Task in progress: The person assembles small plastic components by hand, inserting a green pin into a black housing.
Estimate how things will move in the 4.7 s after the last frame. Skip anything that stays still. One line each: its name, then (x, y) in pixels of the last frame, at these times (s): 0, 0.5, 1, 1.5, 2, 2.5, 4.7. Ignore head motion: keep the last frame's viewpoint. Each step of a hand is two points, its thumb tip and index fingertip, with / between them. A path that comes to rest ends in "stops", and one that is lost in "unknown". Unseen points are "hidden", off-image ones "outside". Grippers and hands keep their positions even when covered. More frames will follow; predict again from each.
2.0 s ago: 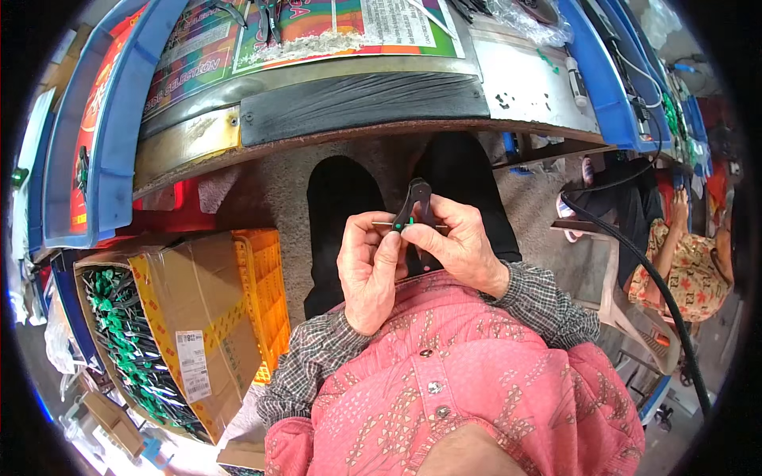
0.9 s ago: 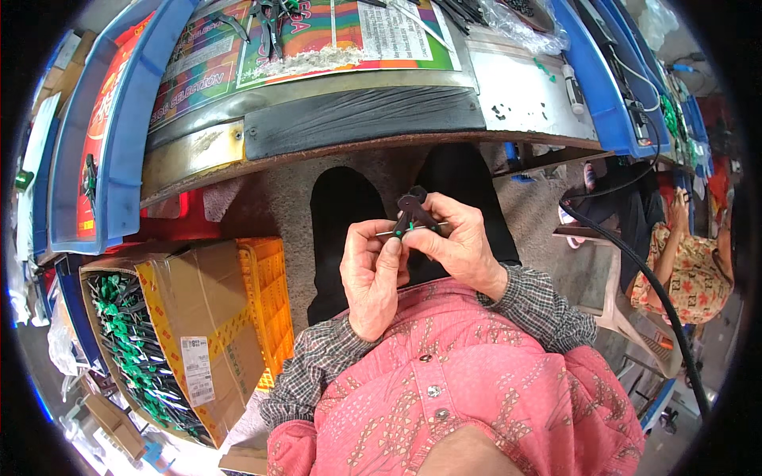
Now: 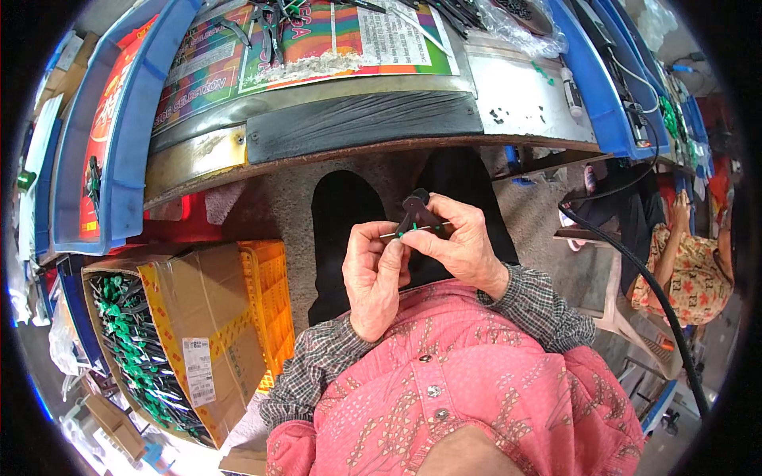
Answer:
black plastic compass leg with metal tip: (427, 218) (431, 215) (433, 218) (435, 218) (436, 216) (437, 215) (444, 210)
right hand: (408, 229)/(416, 231) (409, 231)/(418, 230) (413, 229)/(421, 228) (411, 233)/(417, 230) (413, 232)/(416, 229) (413, 228)/(417, 231) (418, 240)/(421, 226)

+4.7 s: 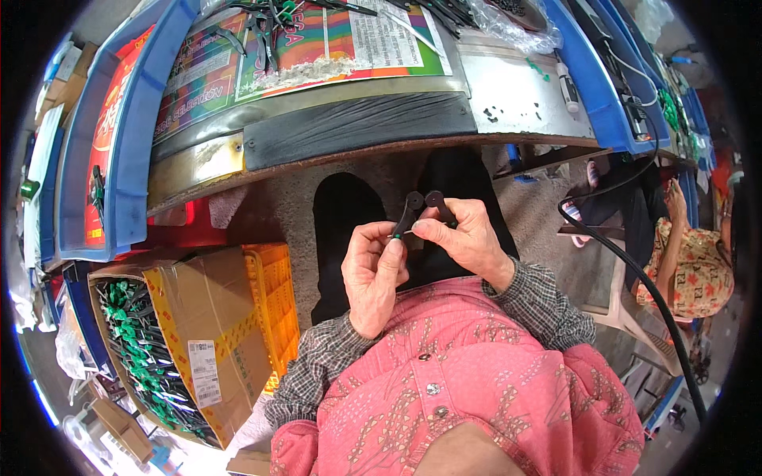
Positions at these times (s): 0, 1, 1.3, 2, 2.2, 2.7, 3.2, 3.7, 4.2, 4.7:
black plastic compass leg: (406, 217) (403, 217) (402, 216) (399, 220) (401, 220) (393, 227) (375, 228) (369, 234) (369, 229) (385, 243)
black plastic compass leg with metal tip: (442, 209) (446, 211) (446, 211) (446, 213) (448, 212) (439, 216) (474, 182) (476, 73) (424, 235) (434, 245)
metal pin with green wheel: (410, 231) (418, 227) (420, 227) (418, 230) (413, 234) (413, 236) (398, 237) (393, 241) (396, 240) (409, 255)
left hand: (396, 242)/(393, 231) (396, 241)/(393, 230) (394, 240)/(392, 229) (395, 241)/(392, 231) (397, 242)/(394, 231) (399, 243)/(396, 243) (380, 239)/(379, 243) (376, 246)/(373, 249) (378, 246)/(373, 246) (385, 264)/(385, 249)
right hand: (416, 240)/(419, 226) (416, 237)/(418, 227) (415, 237)/(418, 226) (412, 238)/(416, 230) (416, 235)/(419, 232) (410, 246)/(414, 233) (444, 211)/(455, 184) (468, 85)/(478, 69) (410, 266)/(407, 224) (413, 267)/(414, 246)

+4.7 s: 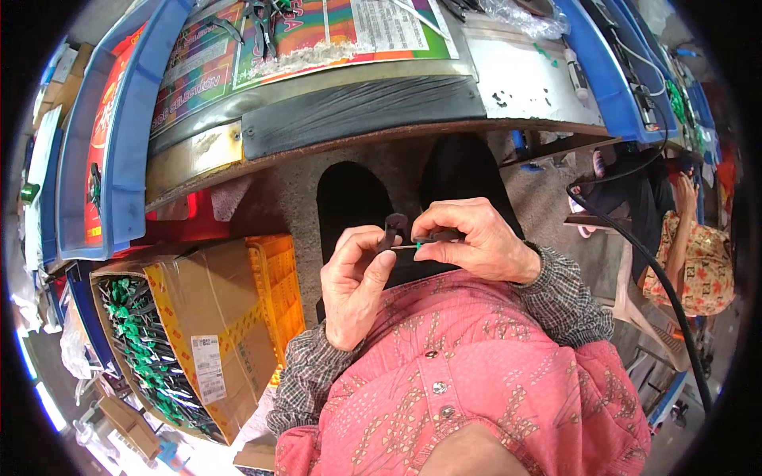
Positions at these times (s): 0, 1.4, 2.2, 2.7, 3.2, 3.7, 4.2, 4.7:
black plastic compass leg: (392, 233) (348, 273) (339, 279) (332, 283) (333, 283) (337, 285) (349, 279) (349, 276)
black plastic compass leg with metal tip: (443, 234) (415, 260) (389, 265) (380, 271) (379, 272) (382, 266) (384, 262) (389, 259)
metal pin with green wheel: (417, 245) (388, 268) (365, 274) (358, 279) (364, 278) stops
left hand: (392, 255)/(391, 239) (361, 279)/(357, 266) (349, 283)/(342, 269) (347, 287)/(340, 274) (346, 288)/(338, 277) (346, 289)/(341, 279) (355, 290)/(349, 280) (352, 287)/(349, 279)
right hand: (421, 258)/(421, 236) (409, 268)/(403, 257) (377, 285)/(376, 266) (372, 287)/(376, 275) (370, 288)/(372, 275) (373, 288)/(377, 279) (371, 284)/(384, 277) (375, 278)/(380, 269)

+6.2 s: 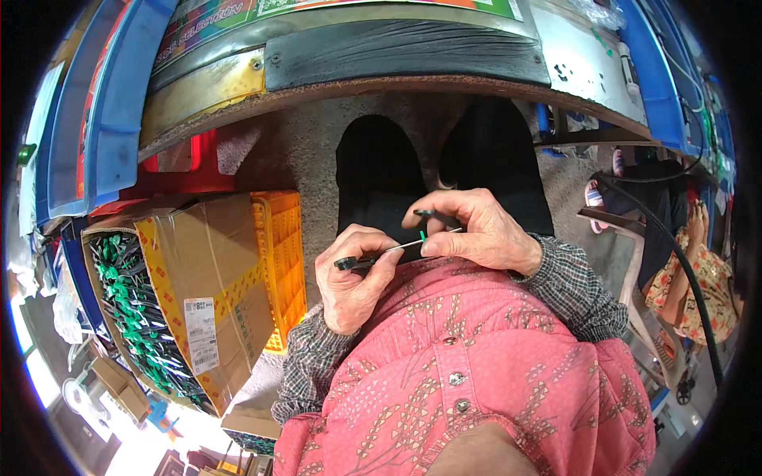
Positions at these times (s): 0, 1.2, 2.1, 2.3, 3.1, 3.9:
black plastic compass leg with metal tip: (441, 218) (464, 205) (461, 202) (462, 207) stops
right hand: (418, 239)/(421, 235) (437, 224)/(444, 223) (438, 228)/(446, 226) (438, 222)/(444, 219) (439, 233)/(442, 227) (434, 231)/(442, 225)

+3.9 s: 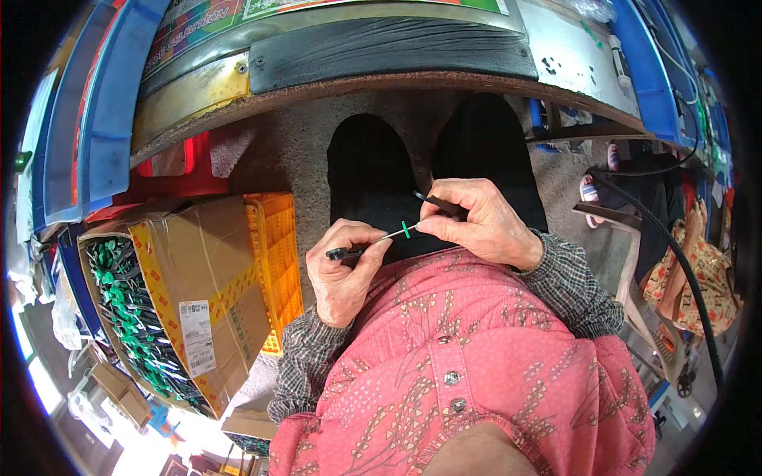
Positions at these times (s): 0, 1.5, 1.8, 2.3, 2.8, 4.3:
black plastic compass leg: (344, 253) (342, 250) (326, 254) (318, 256) (321, 256) (345, 246)
black plastic compass leg with metal tip: (445, 206) (418, 240) (401, 250) (380, 254) stops
metal pin with green wheel: (406, 230) (396, 253) (381, 260) (349, 258) (349, 257) hidden
left hand: (380, 243)/(380, 241) (351, 260)/(347, 242) (338, 266)/(336, 247) (334, 268)/(332, 249) (338, 265)/(332, 247) (346, 264)/(343, 248)
right hand: (423, 228)/(431, 222) (399, 269)/(403, 247) (384, 275)/(391, 255) (371, 273)/(374, 255) (372, 273)/(375, 255) (384, 263)/(380, 244)

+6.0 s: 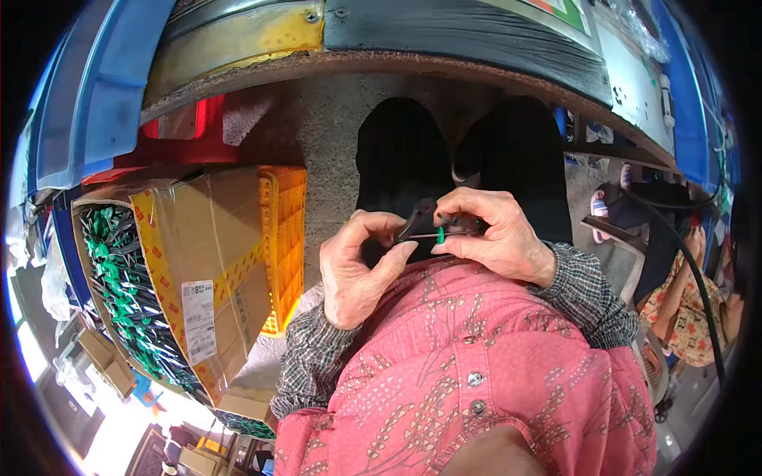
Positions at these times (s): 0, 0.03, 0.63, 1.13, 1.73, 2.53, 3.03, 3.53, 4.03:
black plastic compass leg: (413, 221) (417, 220) (458, 221) (464, 204) (463, 202) (462, 201) (461, 201) (462, 203) (455, 217)
black plastic compass leg with metal tip: (462, 223) (465, 221) (504, 209) (510, 196) (506, 192) (507, 190) (509, 191) (510, 192) (511, 201)
metal pin with green wheel: (439, 236) (442, 235) (472, 222) (472, 203) (470, 201) (468, 200) (469, 199) (470, 200) (471, 208)
left hand: (407, 247)/(398, 230) (410, 245)/(400, 229) (453, 239)/(444, 223) (459, 221)/(449, 205) (460, 216)/(449, 201) (453, 215)/(446, 200) (452, 216)/(444, 203) (453, 218)/(444, 202) (457, 228)/(454, 195)
right hand: (442, 252)/(437, 222) (444, 251)/(439, 220) (474, 230)/(473, 213) (475, 213)/(474, 201) (474, 210)/(473, 199) (474, 211)/(475, 201) (477, 209)/(475, 200) (478, 208)/(475, 201) (484, 215)/(483, 203)

